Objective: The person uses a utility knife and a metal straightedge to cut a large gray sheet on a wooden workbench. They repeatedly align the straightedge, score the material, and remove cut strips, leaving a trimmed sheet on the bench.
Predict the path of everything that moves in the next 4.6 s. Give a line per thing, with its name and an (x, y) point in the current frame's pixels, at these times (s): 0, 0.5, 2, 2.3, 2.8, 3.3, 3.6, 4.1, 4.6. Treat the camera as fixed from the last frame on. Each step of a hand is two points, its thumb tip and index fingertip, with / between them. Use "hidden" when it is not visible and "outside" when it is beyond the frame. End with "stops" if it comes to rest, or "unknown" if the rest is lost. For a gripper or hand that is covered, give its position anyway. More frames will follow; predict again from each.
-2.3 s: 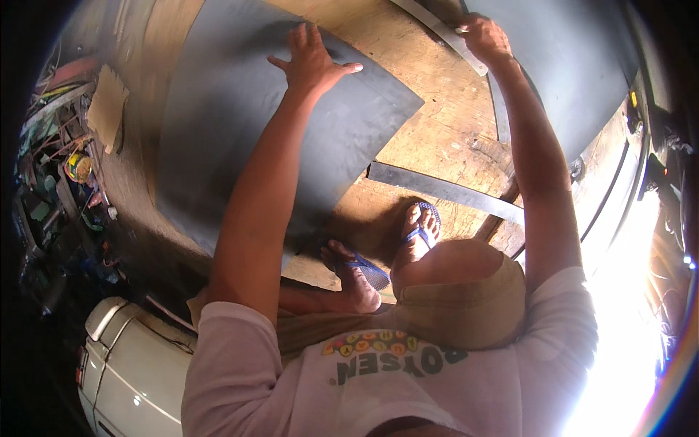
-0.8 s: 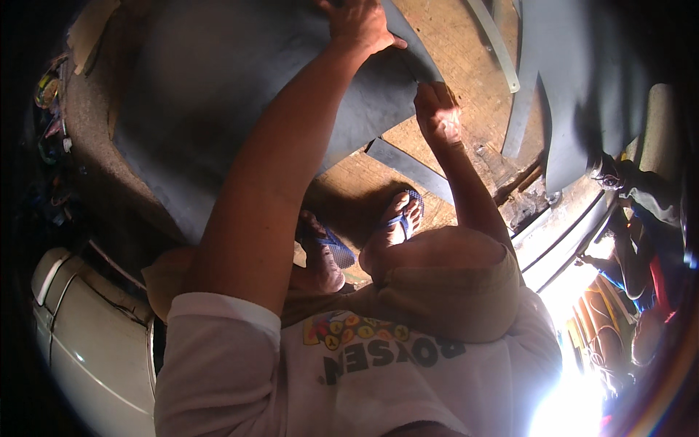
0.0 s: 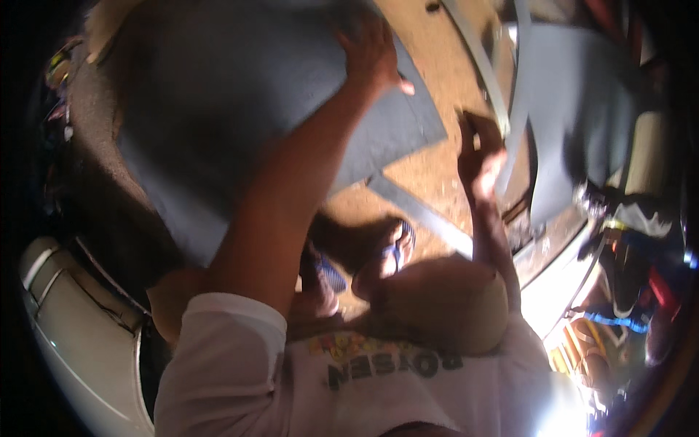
utility knife: (497, 46) (497, 46) (497, 46) (497, 46) (497, 46) (497, 46) (497, 46) (491, 49) (480, 47)
narrow gray strip: (402, 66) (402, 66) (409, 31) (401, 31) (375, 30) (415, 21) (433, 39) stops
left hand: (408, 83)/(383, 20) (387, 21)/outside (397, 20)/outside (394, 18)/outside (380, 17)/outside (340, 124)/(310, 81) (340, 124)/(312, 79) (341, 121)/(313, 76) unknown
right hand: (468, 123)/(466, 115) (435, 18)/(431, 13) outside outside (408, 107)/(431, 88) (452, 111)/(469, 100) (492, 74)/(506, 73) (483, 52)/(492, 54) (479, 48)/(488, 48)

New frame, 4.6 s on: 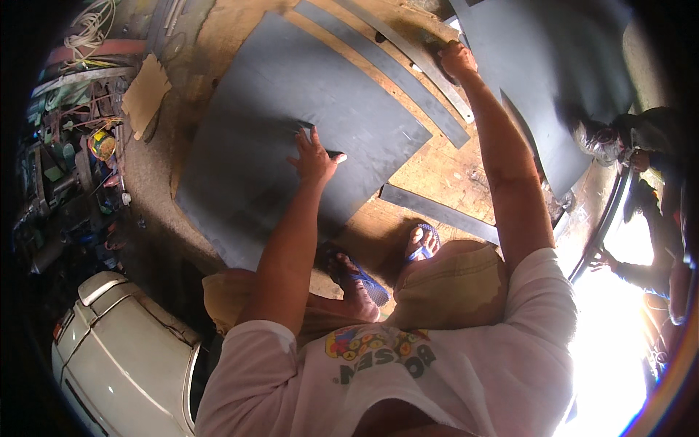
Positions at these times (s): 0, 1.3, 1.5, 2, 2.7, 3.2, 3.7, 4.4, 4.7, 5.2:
utility knife: (439, 50) (435, 91) (438, 137) (444, 189) (427, 182) (431, 182) (432, 182) (427, 178) (427, 173) (429, 169)
long metal straightedge: (400, 42) (360, 30) (356, 45) (343, 72) (329, 83) (329, 78) (330, 77) (336, 85) (339, 84) (342, 83)
right hand: (438, 52)/(447, 47) (433, 109)/(444, 91) (435, 152)/(442, 132) (446, 197)/(449, 177) (432, 191)/(436, 171) (438, 190)/(439, 172) (440, 191)/(441, 172) (432, 190)/(437, 170) (432, 186)/(437, 168) (433, 183)/(438, 163)

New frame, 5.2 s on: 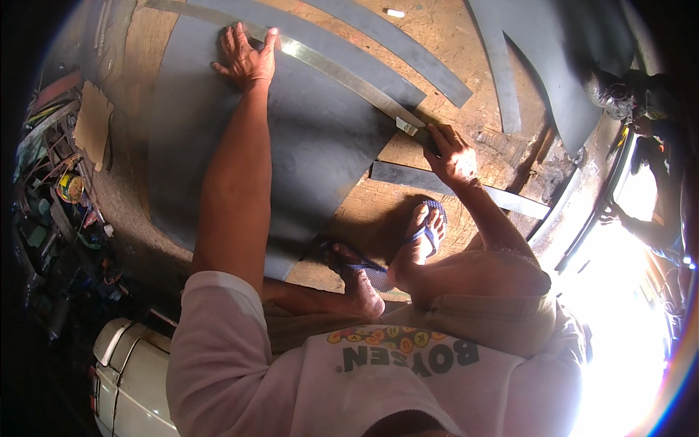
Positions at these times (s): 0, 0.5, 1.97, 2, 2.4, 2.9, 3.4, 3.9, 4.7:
long metal straightedge: (295, 49) (282, 45) (288, 45) (288, 45) (287, 49) (291, 50) (293, 51) (287, 43) (289, 44)

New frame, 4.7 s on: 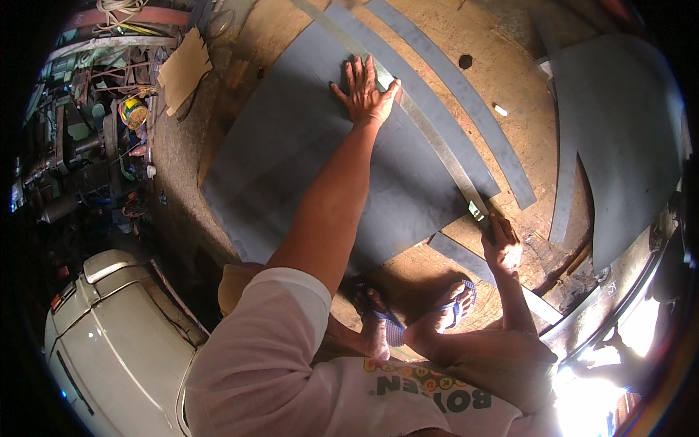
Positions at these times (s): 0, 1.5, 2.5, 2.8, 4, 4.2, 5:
utility knife: (485, 225) (484, 227) (483, 223) (483, 226) (527, 290) (527, 281) (523, 219)
long metal straightedge: (402, 96) (401, 97) (415, 107) (407, 109) (400, 107) stops
right hand: (486, 236)/(492, 213) (485, 238)/(492, 215) (486, 235)/(492, 214) (483, 234)/(492, 211) (534, 303)/(538, 299) (556, 294)/(559, 290) (515, 239)/(516, 220)

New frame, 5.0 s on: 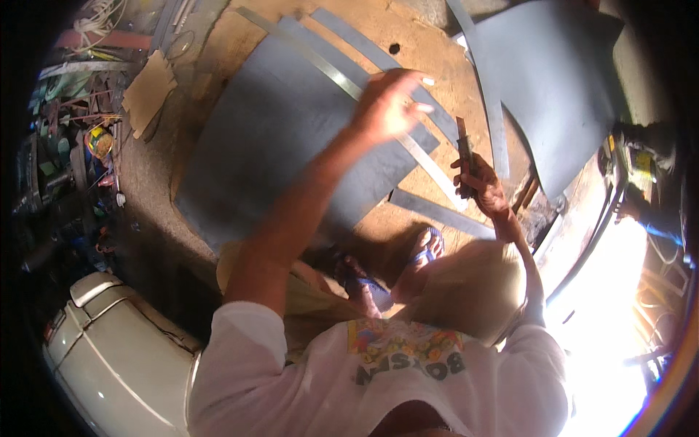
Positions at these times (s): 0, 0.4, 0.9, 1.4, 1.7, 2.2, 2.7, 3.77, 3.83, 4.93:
utility knife: (465, 160) (450, 143) (435, 142) (429, 132) (399, 90) (305, 26) (306, 22) (309, 36) (311, 36) (385, 100)
left hand: (430, 106)/(426, 80) (356, 100)/(317, 61) (355, 94)/(316, 57) (354, 94)/(316, 59) (354, 93)/(315, 58) (357, 90)/(320, 57) stops
right hand: (462, 175)/(460, 162) (456, 163)/(448, 145) (442, 161)/(434, 145) (436, 151)/(428, 137) (403, 102)/(398, 93) (311, 35)/(311, 25) (315, 32)/(319, 29) (315, 45)/(313, 34) (317, 47)/(314, 35) (397, 112)/(391, 99)

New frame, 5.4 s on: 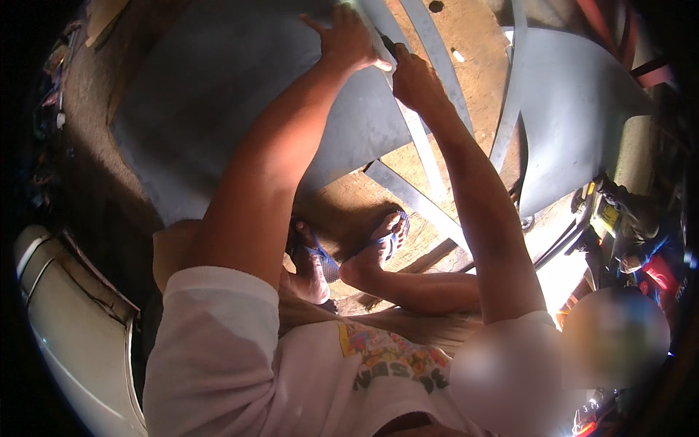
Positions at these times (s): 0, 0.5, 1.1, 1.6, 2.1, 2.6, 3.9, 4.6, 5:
utility knife: (391, 49) (403, 79) (421, 118) (433, 155) (453, 157) outside outside outside outside
left hand: (382, 63)/(353, 13) (383, 72)/(360, 18) (387, 79)/(372, 25) (393, 82)/(374, 28) (391, 77)/(369, 38) (356, 21)/outside (360, 24)/outside (358, 23)/outside (353, 18)/outside
right hand: (402, 72)/(401, 55) (415, 101)/(412, 83) (426, 142)/(428, 119) (440, 177)/(440, 152) (460, 182)/(463, 152) (385, 11)/outside outside outside (352, 1)/outside

